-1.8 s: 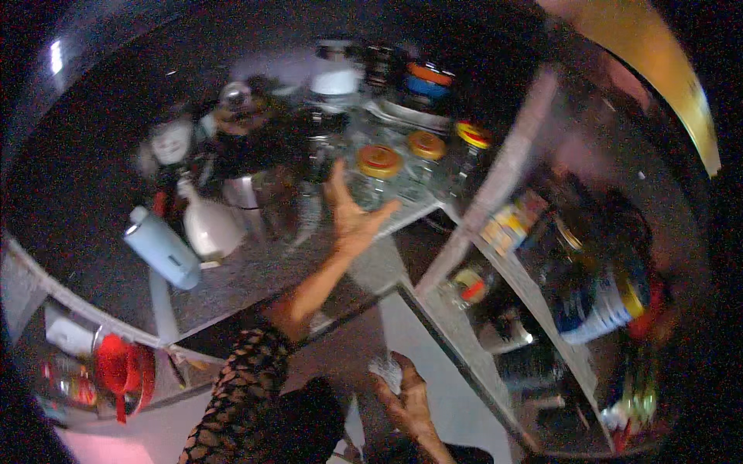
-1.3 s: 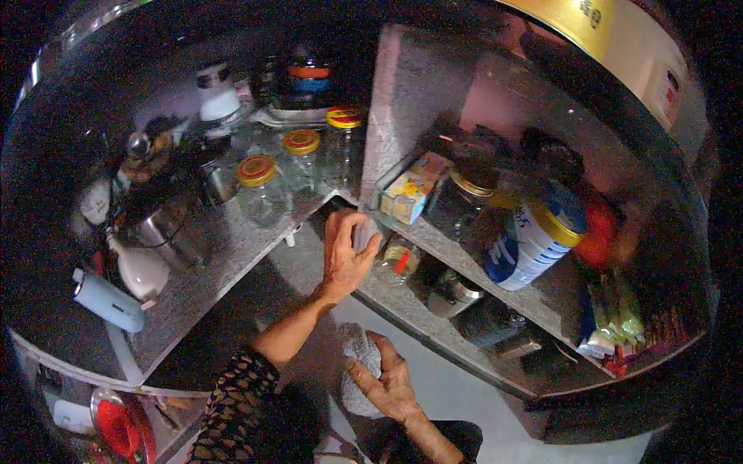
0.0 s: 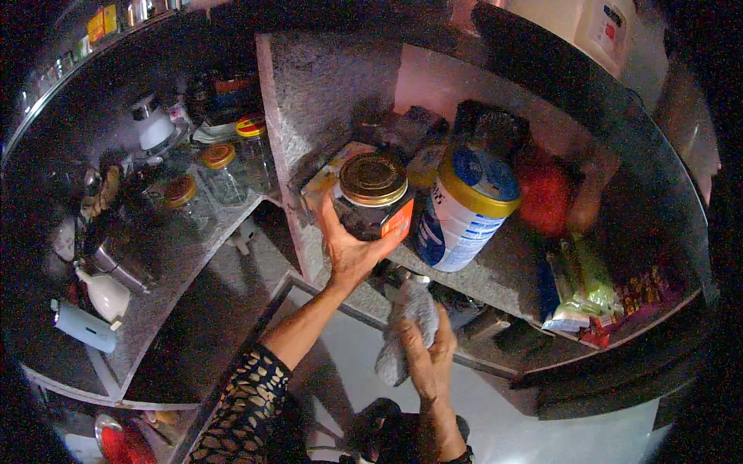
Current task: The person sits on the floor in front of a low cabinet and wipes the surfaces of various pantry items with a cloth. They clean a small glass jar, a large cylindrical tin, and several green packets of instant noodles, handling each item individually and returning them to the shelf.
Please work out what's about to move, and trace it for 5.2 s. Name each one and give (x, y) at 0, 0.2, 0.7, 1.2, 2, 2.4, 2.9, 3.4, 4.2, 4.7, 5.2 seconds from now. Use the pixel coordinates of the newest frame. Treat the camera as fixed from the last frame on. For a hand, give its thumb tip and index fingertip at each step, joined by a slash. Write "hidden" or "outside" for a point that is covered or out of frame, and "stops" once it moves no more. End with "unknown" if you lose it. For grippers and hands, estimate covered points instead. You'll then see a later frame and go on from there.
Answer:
square glass jar with gold lid and orange label: (373, 201) (372, 250) (392, 330) (388, 330) (410, 399) (419, 393) (391, 346) (405, 338) (446, 405) (414, 346) (379, 330)
grey cleaning cloth: (407, 328) (435, 323) (459, 327) (416, 348) (437, 380) (467, 353) (455, 360) (471, 333) (468, 335) (489, 347) (451, 352)
left hand: (401, 230)/(338, 187) (391, 286)/(333, 222) (406, 376)/(361, 290) (393, 364)/(371, 292) (393, 421)/(414, 353) (383, 434)/(409, 343) (380, 396)/(375, 296) (399, 380)/(385, 296) (410, 444)/(454, 349) (403, 392)/(399, 302) (363, 367)/(374, 310)
right hand: (406, 322)/(420, 301) (421, 325)/(450, 293) (459, 313)/(451, 294) (404, 369)/(420, 319) (425, 388)/(430, 353) (471, 360)/(449, 326) (448, 371)/(457, 327) (468, 333)/(469, 302) (470, 339)/(441, 315) (481, 367)/(485, 313) (436, 369)/(457, 317)

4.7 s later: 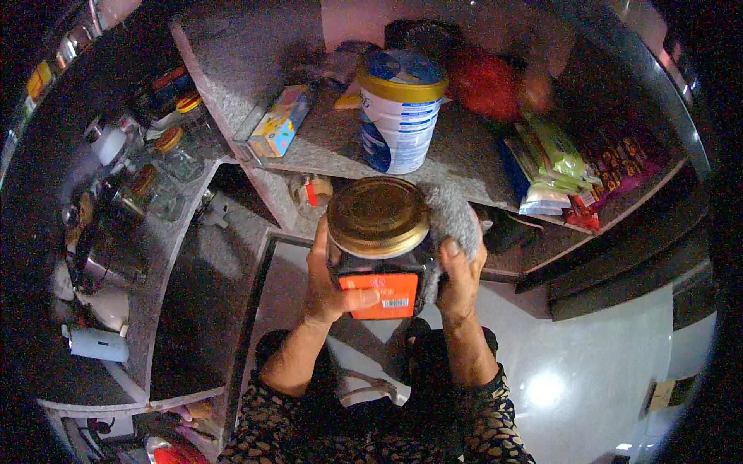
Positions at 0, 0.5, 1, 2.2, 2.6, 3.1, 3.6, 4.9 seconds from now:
square glass jar with gold lid and orange label: (378, 246) (340, 239) (362, 244) (365, 240) (392, 259) (405, 290) (369, 247) (381, 248)
grey cleaning cloth: (450, 226) (412, 239) (425, 226) (423, 243) (455, 230) (437, 219) (431, 225) (442, 232)
left hand: (376, 294)/(354, 208) (331, 277)/(333, 222) (344, 260)/(308, 190) (386, 276)/(340, 203) (391, 317)/(352, 211) (384, 349)/(380, 233) (368, 291)/(340, 200) (389, 309)/(347, 210)
right hand: (443, 245)/(440, 196) (399, 258)/(410, 204) (426, 217)/(409, 204) (409, 264)/(422, 213) (451, 222)/(435, 214) (442, 222)/(410, 217) (425, 229)/(415, 212) (453, 216)/(421, 210)

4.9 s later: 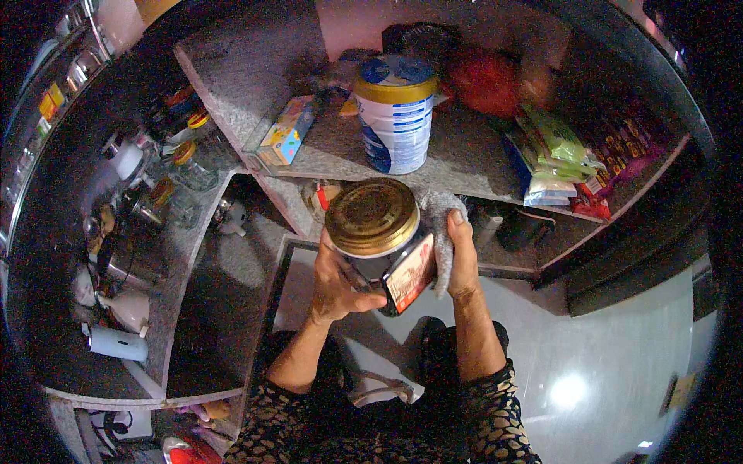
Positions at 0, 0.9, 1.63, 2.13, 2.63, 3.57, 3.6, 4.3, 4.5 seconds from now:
square glass jar with gold lid and orange label: (380, 244) (380, 237) (384, 234) (356, 239) (385, 254) (320, 219) (316, 219) (339, 234) (333, 231)
grey cleaning cloth: (441, 227) (431, 234) (446, 235) (416, 242) (441, 242) (366, 291) (364, 293) (399, 242) (388, 258)
left hand: (388, 302)/(348, 210) (394, 281)/(355, 212) (377, 270)/(341, 203) (353, 275)/(344, 230) (377, 299)/(366, 229) (296, 238)/(307, 214) (291, 237)/(299, 216) (324, 266)/(329, 236) (333, 260)/(309, 236)
right hand: (449, 210)/(421, 207) (411, 265)/(428, 208) (442, 227)/(428, 211) (403, 255)/(406, 199) (429, 194)/(407, 208) (371, 262)/(354, 259) (368, 266)/(353, 265) (412, 217)/(370, 208) (385, 228)/(355, 217)

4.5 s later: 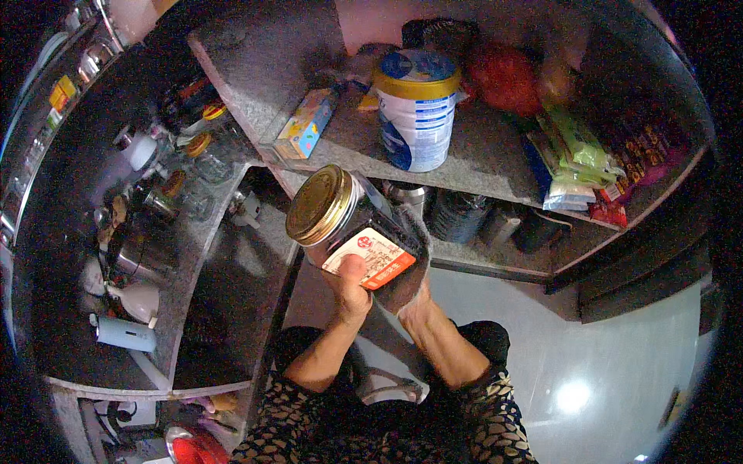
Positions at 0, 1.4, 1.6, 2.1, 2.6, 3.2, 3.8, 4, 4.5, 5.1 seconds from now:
square glass jar with gold lid and orange label: (352, 227) (335, 115) stops
large blue and white tin with gold rim: (417, 110) (417, 110) (417, 110) (417, 110) (417, 105) (413, 118) (452, 230) (466, 252) (494, 311) (513, 369)
grey cleaning cloth: (407, 258) (416, 264) (427, 259) (433, 257) (479, 237) (509, 231) (526, 231) (547, 245) (544, 360) (546, 371)
left hand: (350, 257)/(327, 232) (359, 133)/(301, 123) (363, 131)/(304, 121) (363, 132)/(307, 119) (440, 145)/(363, 100) (439, 155)/(377, 109) (451, 303)/(410, 222) (450, 326)/(425, 237) (459, 374)/(463, 268) (478, 400)/(511, 317)
right hand: (405, 227)/(375, 214) (431, 303)/(433, 281) (450, 315)/(453, 293) (458, 324)/(460, 307) (466, 321)/(467, 307) (499, 215)/(499, 207) (530, 204)/(510, 197) (548, 234)/(533, 205) (534, 394)/(544, 326) (530, 376)/(553, 324)

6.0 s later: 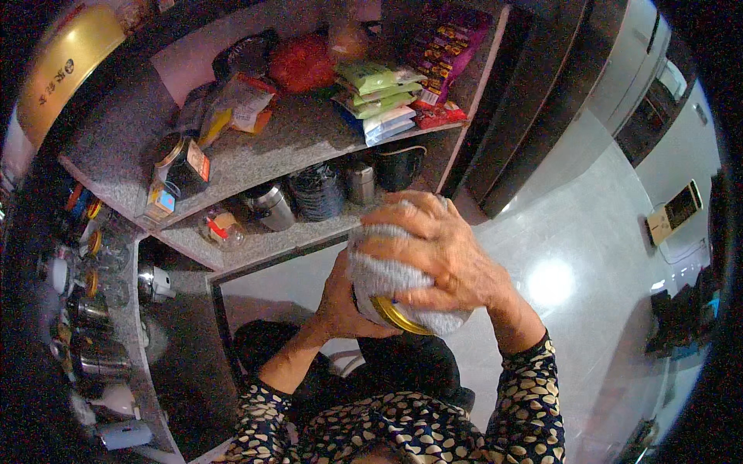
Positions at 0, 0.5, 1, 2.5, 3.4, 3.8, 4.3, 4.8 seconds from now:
large blue and white tin with gold rim: (397, 282) (387, 251) (328, 233) (300, 238) (325, 247) (320, 246) (315, 245) (329, 251)
grey cleaning cloth: (398, 269) (426, 243) (385, 248) (377, 245) (385, 233) (370, 237) (387, 244) (384, 257)
left hand: (396, 332)/(368, 241) (389, 317)/(351, 230) (344, 295)/(315, 245) (302, 285)/(283, 233) (333, 298)/(307, 237) (327, 292)/(309, 241) (312, 287)/(298, 237) (331, 297)/(310, 245)
right hand: (393, 298)/(367, 247) (424, 258)/(411, 211) (375, 254)/(392, 203) (376, 241)/(386, 204) (381, 246)/(375, 208) (358, 255)/(361, 207) (386, 252)/(386, 218) (374, 283)/(377, 246)

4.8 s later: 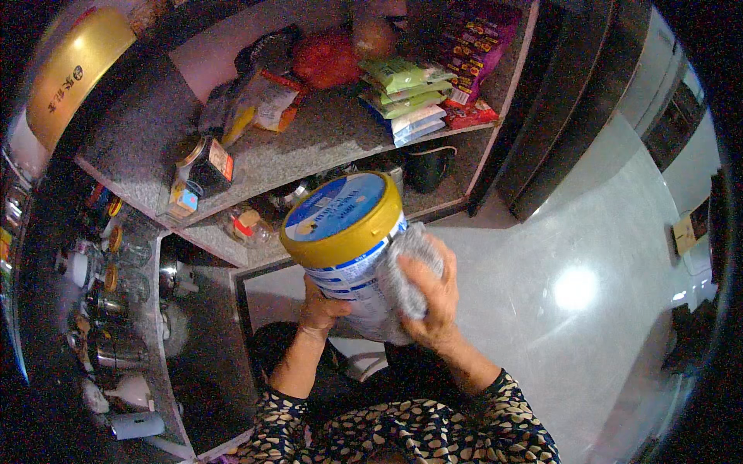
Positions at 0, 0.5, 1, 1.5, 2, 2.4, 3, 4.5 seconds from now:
large blue and white tin with gold rim: (353, 255) (359, 261) (366, 273) (356, 268) (364, 275) (361, 269) (362, 269) (355, 274)
grey cleaning cloth: (409, 269) (391, 308) (436, 246) (374, 286) (427, 238) (350, 306) (426, 250) (387, 275)
left hand: (352, 305)/(333, 249) (351, 313)/(346, 251) (348, 314)/(348, 254) (329, 305)/(332, 246) (330, 312)/(338, 259) (324, 290)/(348, 256) (321, 300)/(344, 257) (346, 317)/(323, 241)
right hand: (397, 294)/(401, 258) (379, 324)/(367, 310) (425, 243)/(429, 201) (362, 302)/(347, 283) (420, 217)/(410, 190) (345, 344)/(322, 319) (421, 245)/(424, 215) (371, 293)/(367, 258)

